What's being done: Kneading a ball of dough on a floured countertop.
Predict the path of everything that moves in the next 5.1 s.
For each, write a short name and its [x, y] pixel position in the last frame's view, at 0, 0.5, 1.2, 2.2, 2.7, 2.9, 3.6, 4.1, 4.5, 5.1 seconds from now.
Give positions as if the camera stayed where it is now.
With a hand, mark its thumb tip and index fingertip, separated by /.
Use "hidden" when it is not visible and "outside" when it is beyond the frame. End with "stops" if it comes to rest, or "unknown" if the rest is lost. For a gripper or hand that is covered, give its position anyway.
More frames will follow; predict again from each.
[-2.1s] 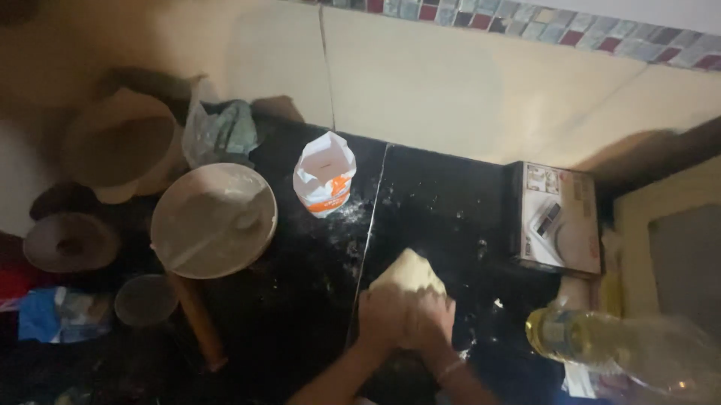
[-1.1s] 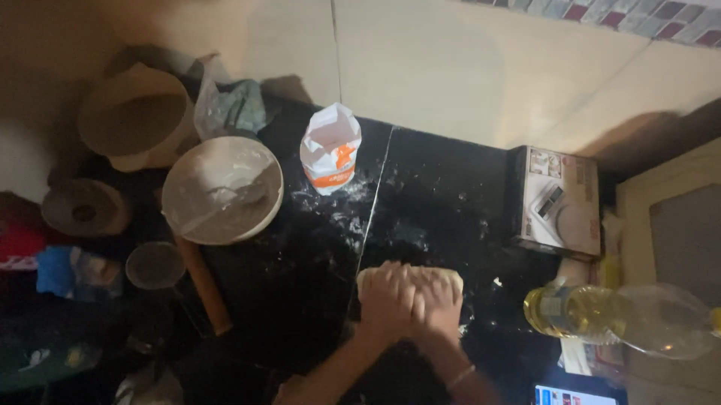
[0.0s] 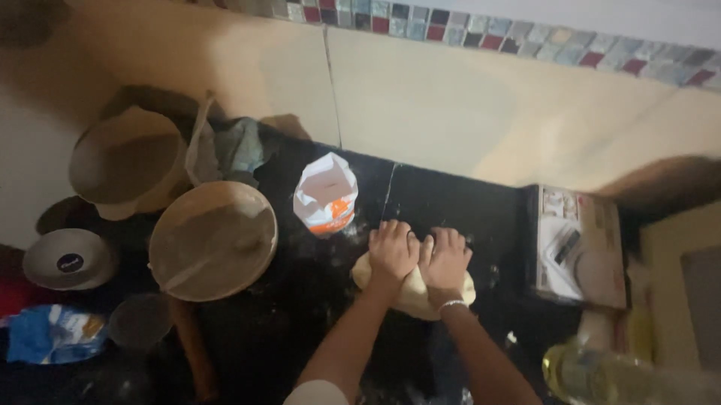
ball of pale dough: [413, 285] [403, 359] [403, 325] [399, 299] [396, 343] [407, 329] [410, 318] [405, 328] [417, 310] [408, 310]
left hand: [412, 236]/[407, 235] [412, 372]/[399, 372] [409, 315]/[399, 321] [373, 260]/[362, 269] [400, 307]/[394, 303] [414, 278]/[408, 279] [438, 253]/[414, 244] [417, 301]/[406, 313] [439, 243]/[426, 237] [451, 254]/[425, 259]
right hand: [425, 240]/[428, 236] [414, 367]/[418, 364] [409, 322]/[415, 321] [415, 325]/[445, 310] [393, 369]/[400, 372] [405, 371]/[413, 369] [410, 361]/[415, 363] [400, 366]/[409, 363] [408, 363]/[418, 361] [403, 357]/[408, 359]

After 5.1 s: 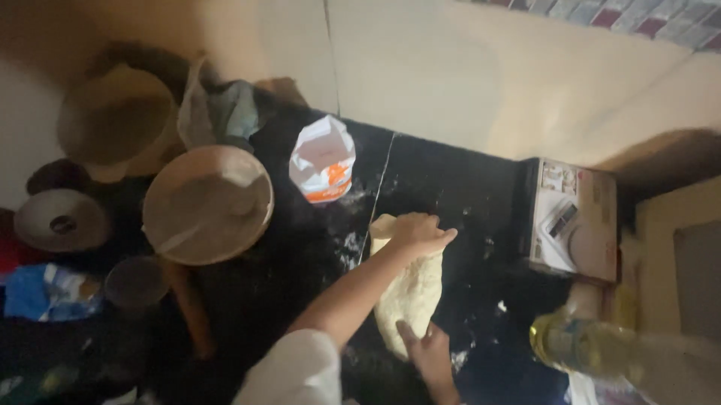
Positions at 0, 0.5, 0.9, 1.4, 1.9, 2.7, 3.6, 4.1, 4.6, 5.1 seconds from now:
ball of pale dough: [408, 283] [399, 294] [418, 273] [416, 270] [391, 292] [423, 258] [400, 293] [413, 263] [407, 296] [420, 281]
left hand: [453, 231]/[427, 236] [406, 261]/[397, 278] [436, 220]/[430, 232] [454, 197]/[440, 204] [393, 291]/[380, 300] [464, 199]/[454, 192] [427, 279]/[422, 280] [453, 209]/[445, 210] [409, 251]/[403, 248] [463, 240]/[446, 205]
right hand: [402, 328]/[406, 331] [390, 333]/[405, 339] [404, 328]/[413, 327] [407, 333]/[415, 329] [389, 336]/[399, 335] [405, 322]/[412, 322] [395, 339]/[406, 343] [403, 329]/[409, 330] [398, 338]/[402, 339] [405, 326]/[409, 326]

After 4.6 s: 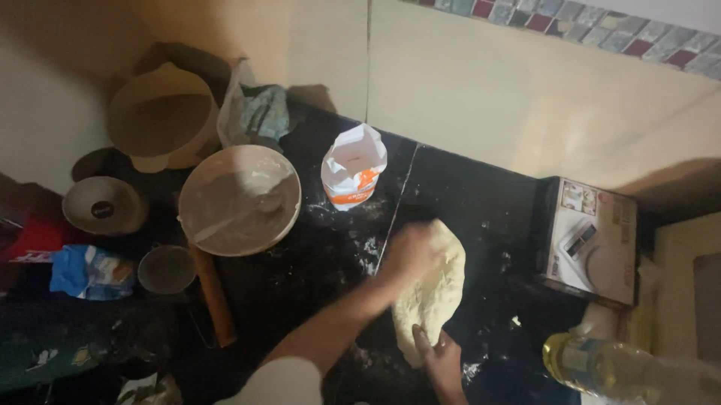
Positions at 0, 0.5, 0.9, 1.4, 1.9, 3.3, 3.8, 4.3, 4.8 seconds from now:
ball of pale dough: [429, 290] [441, 278] [453, 262] [439, 286] [434, 291] [428, 268] [428, 253] [437, 239] [429, 209]
left hand: [435, 246]/[429, 243] [488, 240]/[472, 204] [497, 197]/[478, 175] [468, 277]/[468, 273] [479, 310]/[470, 268] [426, 310]/[425, 281] [408, 267]/[399, 235] [440, 255]/[423, 227] [424, 194]/[401, 178]
right hand: [418, 331]/[421, 333] [424, 322]/[427, 323] [429, 328]/[436, 323] [423, 325]/[427, 333] [422, 339]/[428, 331] [450, 304]/[460, 307] [415, 273]/[428, 247] [457, 238]/[466, 220] [423, 229]/[441, 190]

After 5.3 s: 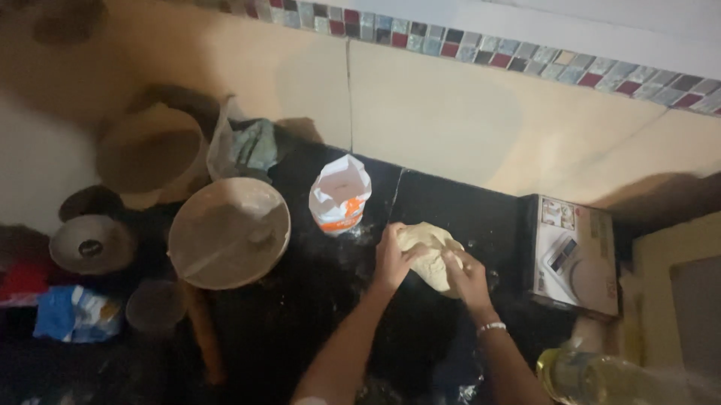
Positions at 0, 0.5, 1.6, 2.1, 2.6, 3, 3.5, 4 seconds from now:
ball of pale dough: [431, 256] [422, 324] [419, 310] [397, 304] [397, 304] [397, 304] [411, 309] [383, 280]
white and orange flour bag: [340, 196] [340, 196] [340, 196] [335, 197] [355, 206] [345, 191] [344, 199] [344, 199]
left hand: [432, 254]/[406, 229] [469, 360]/[450, 336] [420, 282]/[423, 269] [331, 247]/[303, 216] [329, 246]/[308, 208] [324, 245]/[302, 213] [439, 299]/[435, 284] [386, 279]/[363, 256]
right hand: [445, 257]/[442, 261] [449, 354]/[444, 334] [365, 205]/[356, 198] [316, 201]/[326, 203] [350, 212]/[361, 198] [326, 194]/[339, 187] [432, 228]/[431, 232] [434, 312]/[441, 293]

